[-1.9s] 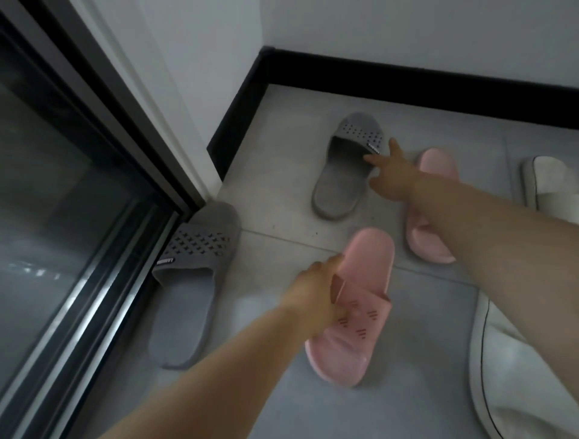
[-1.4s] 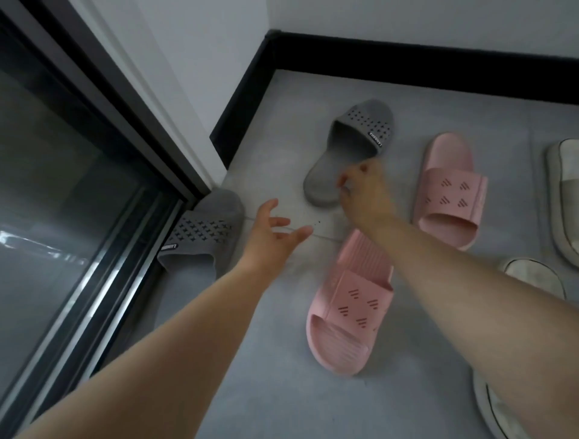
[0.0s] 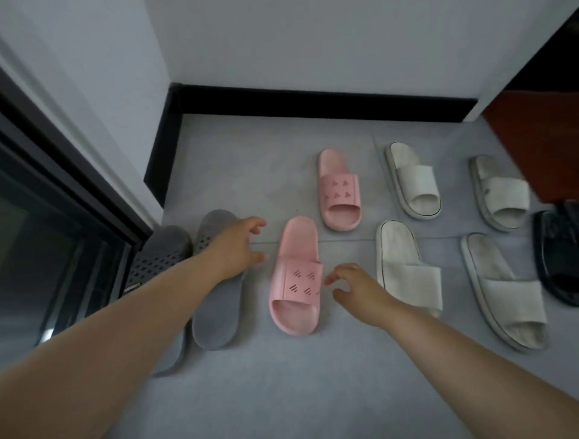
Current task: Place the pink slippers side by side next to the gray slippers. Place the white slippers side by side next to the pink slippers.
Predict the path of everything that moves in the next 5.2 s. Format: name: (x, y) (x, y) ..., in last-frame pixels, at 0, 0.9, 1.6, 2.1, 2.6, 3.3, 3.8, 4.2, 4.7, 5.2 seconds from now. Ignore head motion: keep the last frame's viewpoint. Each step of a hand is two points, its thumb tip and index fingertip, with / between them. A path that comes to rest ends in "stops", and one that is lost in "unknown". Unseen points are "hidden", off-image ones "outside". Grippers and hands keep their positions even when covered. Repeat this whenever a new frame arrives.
pink slipper: (297, 275) (303, 268) (300, 271) (295, 264) stops
pink slipper: (338, 189) (343, 189) (340, 203) (336, 261) (334, 256) stops
white slipper with black trim: (407, 272) (407, 272) (407, 272) (407, 272) (407, 272) (407, 278) (408, 277) (391, 264) stops
white slipper with black trim: (414, 181) (414, 181) (414, 181) (414, 181) (414, 181) (412, 180) (409, 187) (428, 248) (434, 252) (434, 252)
left hand: (267, 256)/(265, 222) (297, 267)/(295, 251) (312, 297)/(305, 250) (320, 281)/(312, 242) (359, 260)/(352, 234) (422, 293)/(412, 255) (436, 285)/(412, 267) (410, 267)/(394, 255) (472, 254)/(461, 238) (546, 292)/(523, 261)
right hand: (334, 293)/(321, 284) (344, 212)/(347, 174) (337, 209)/(342, 191) (337, 245)/(338, 252) (405, 215)/(391, 217) (440, 209)/(436, 164) (427, 208)/(422, 160) (451, 275)/(429, 232) (572, 270)/(552, 218) (554, 230)/(545, 188)

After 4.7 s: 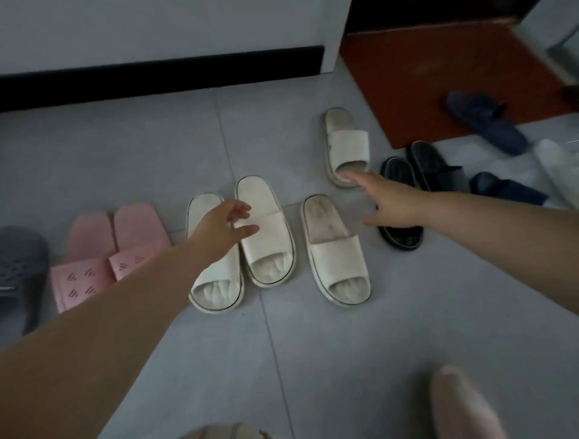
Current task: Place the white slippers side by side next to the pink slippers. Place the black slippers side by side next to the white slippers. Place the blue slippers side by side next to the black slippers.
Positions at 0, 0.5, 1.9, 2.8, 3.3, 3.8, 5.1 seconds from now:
black slipper with white trim: (400, 203) (400, 203) (400, 203) (420, 206) (421, 198) stops
black slipper with white trim: (436, 172) (436, 172) (436, 172) (459, 190) (469, 183) stops
navy blue slipper: (508, 192) (508, 192) (508, 192) (508, 192) (526, 218) (509, 203) (495, 201)
navy blue slipper: (486, 121) (486, 121) (486, 121) (486, 121) (486, 121) (486, 121) (532, 184)
left hand: (260, 228)/(252, 212) (349, 250)/(336, 220) (420, 203)/(414, 175) (458, 222)/(432, 175) (545, 218)/(507, 179) (527, 196)/(505, 157) (516, 192)/(489, 157)
right hand: (358, 224)/(341, 173) (377, 180)/(368, 137) (515, 192)/(499, 176) (491, 207)/(455, 175) (559, 169)/(543, 159) (570, 143)/(554, 129) (551, 169)/(539, 159)

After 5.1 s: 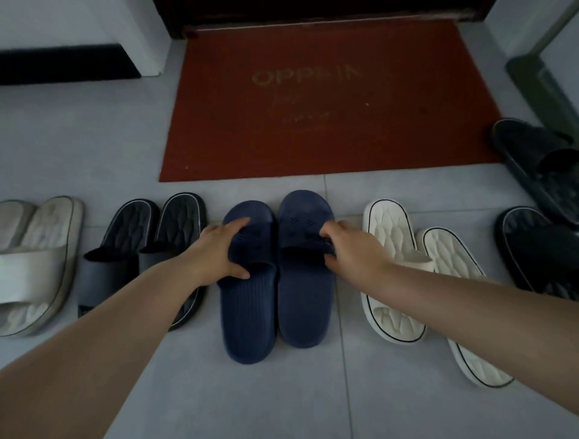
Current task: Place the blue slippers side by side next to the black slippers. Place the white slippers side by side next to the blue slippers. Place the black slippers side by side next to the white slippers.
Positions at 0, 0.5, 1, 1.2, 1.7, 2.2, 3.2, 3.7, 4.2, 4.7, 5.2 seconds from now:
navy blue slipper: (248, 281) (247, 281) (248, 283) (248, 281) (247, 236) stops
white quilted slipper: (466, 306) (466, 306) (466, 306) (466, 306) (466, 306) (458, 274) (454, 256) stops
black quilted slipper: (541, 253) (541, 253) (541, 253) (541, 253) (541, 253) (541, 253) (541, 253) (566, 287) (537, 287) (540, 287) (536, 282)
black quilted slipper: (540, 169) (540, 169) (540, 169) (540, 169) (540, 169) (540, 169) (540, 169) (540, 169) (545, 174) (521, 178) (578, 246)
left hand: (251, 278)/(248, 215) (276, 275)/(290, 211) (272, 278)/(289, 213) (272, 271)/(287, 208) (341, 279)/(350, 218) (412, 279)/(416, 256) (436, 274)/(430, 237) outside/(574, 236) outside/(557, 225) (562, 274)/(546, 213) (559, 266)/(537, 214)
right hand: (327, 252)/(322, 233) (370, 282)/(350, 246) (333, 263)/(319, 215) (340, 260)/(313, 222) (422, 261)/(408, 241) (461, 289)/(458, 268) (463, 263)/(458, 230) outside outside outside/(564, 132) outside

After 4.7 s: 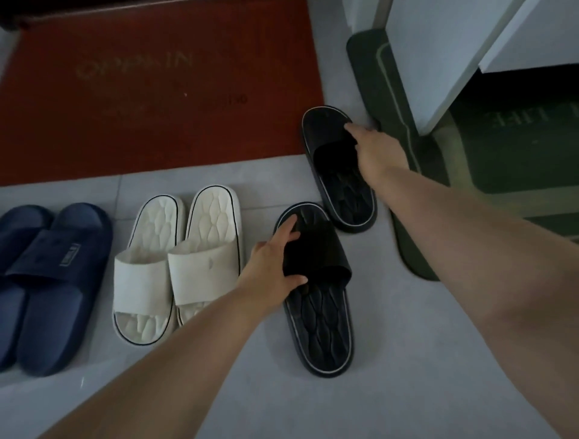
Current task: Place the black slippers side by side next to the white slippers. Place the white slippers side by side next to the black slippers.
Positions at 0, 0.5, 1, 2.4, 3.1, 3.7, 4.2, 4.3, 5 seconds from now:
white quilted slipper: (147, 270) (147, 270) (147, 270) (147, 270) (147, 277) (212, 281) (224, 275) (223, 275) (212, 240)
white quilted slipper: (207, 255) (207, 255) (207, 255) (207, 255) (205, 267) (148, 290) (167, 282) (169, 281) (162, 241)
black quilted slipper: (315, 288) (308, 284) (306, 282) (298, 242) stops
black quilted slipper: (338, 168) (365, 243) (372, 271) (361, 240) stops
left hand: (306, 277)/(295, 211) (300, 268)/(286, 213) (291, 261)/(278, 225) (234, 222)/(242, 178) (171, 297)/(180, 263) (177, 276)/(190, 262) (144, 264)/(139, 232) (141, 259)/(141, 231) (143, 223)/(132, 206)
right hand: (363, 143)/(350, 118) (401, 226)/(392, 184) (406, 260)/(392, 216) (345, 204)/(363, 153) (207, 320)/(227, 299) (211, 272)/(211, 235) (254, 265)/(239, 227) (250, 265)/(235, 228) (226, 250)/(229, 206)

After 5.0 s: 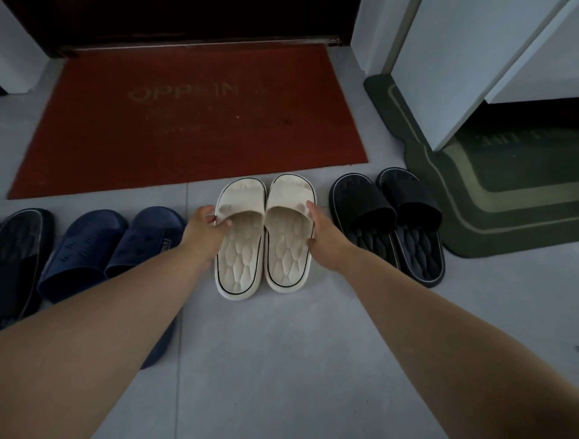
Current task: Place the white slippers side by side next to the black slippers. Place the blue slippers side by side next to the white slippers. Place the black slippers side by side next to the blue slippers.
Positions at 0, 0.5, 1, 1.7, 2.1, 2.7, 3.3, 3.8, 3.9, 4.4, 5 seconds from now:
black slipper with white trim: (22, 262) (22, 262) (22, 262) (22, 262) (22, 262) (22, 262) (22, 262) (22, 262) (22, 262) outside outside
navy blue slipper: (81, 258) (81, 258) (81, 258) (84, 287) (105, 268) stops
navy blue slipper: (149, 272) (149, 272) (149, 272) (142, 284) (164, 262) stops
white quilted slipper: (289, 233) (273, 199) stops
white quilted slipper: (240, 237) (241, 238) (186, 226) stops
black quilted slipper: (364, 222) (361, 233) (361, 233) (369, 227) stops
black quilted slipper: (412, 226) (413, 218) (415, 225) (362, 196) stops
left hand: (231, 218)/(213, 207) (233, 243)/(238, 246) (232, 228)/(215, 214) (89, 287)/(72, 242) (104, 263)/(90, 226) (88, 254)/(66, 232) outside unknown
right hand: (308, 238)/(305, 203) (382, 233)/(380, 216) (370, 229)/(368, 211) (158, 267)/(165, 224) (175, 241)/(182, 214) (150, 269)/(127, 231) outside outside outside outside outside

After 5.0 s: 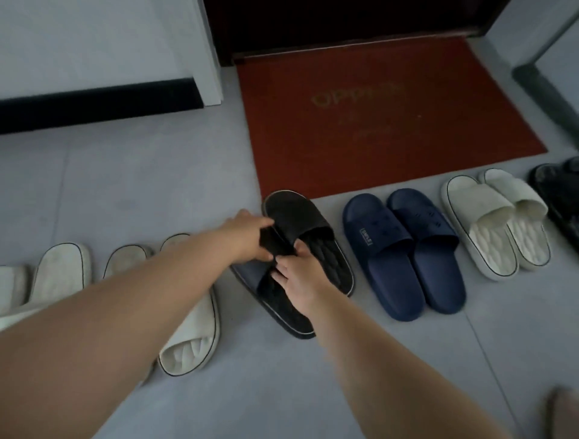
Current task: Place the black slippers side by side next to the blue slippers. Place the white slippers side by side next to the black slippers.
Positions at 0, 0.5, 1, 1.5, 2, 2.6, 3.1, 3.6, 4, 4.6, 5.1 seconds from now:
worn off-white slipper: (127, 281) (127, 281) (127, 281) (127, 281) (123, 320) (131, 297) (185, 314) (194, 293) (185, 291) (196, 291) (196, 291)
worn off-white slipper: (188, 308) (188, 308) (188, 308) (188, 308) (188, 308) (171, 335) (148, 372) (147, 315) (140, 313) (137, 299) (137, 299)
black slipper with white trim: (308, 243) (308, 258) (316, 258) stops
black slipper with white trim: (276, 285) (271, 273) stops
left hand: (275, 258)/(273, 224) (255, 262)/(258, 225) (214, 273)/(195, 243) (139, 295)/(144, 261) (133, 334)/(161, 283) (123, 306)/(159, 307) (140, 339)/(150, 339) (117, 315)/(128, 276) (103, 310)/(121, 275) (1, 283)/(29, 256) outside/(30, 313)
right hand: (276, 260)/(288, 240) (330, 302)/(331, 278) (310, 282)/(277, 242) (296, 279)/(273, 248) (185, 347)/(174, 285) (192, 304)/(183, 278) (166, 334)/(168, 327) (161, 300)/(164, 319) (159, 307)/(156, 303) (124, 320)/(126, 310) (33, 358)/(19, 359)

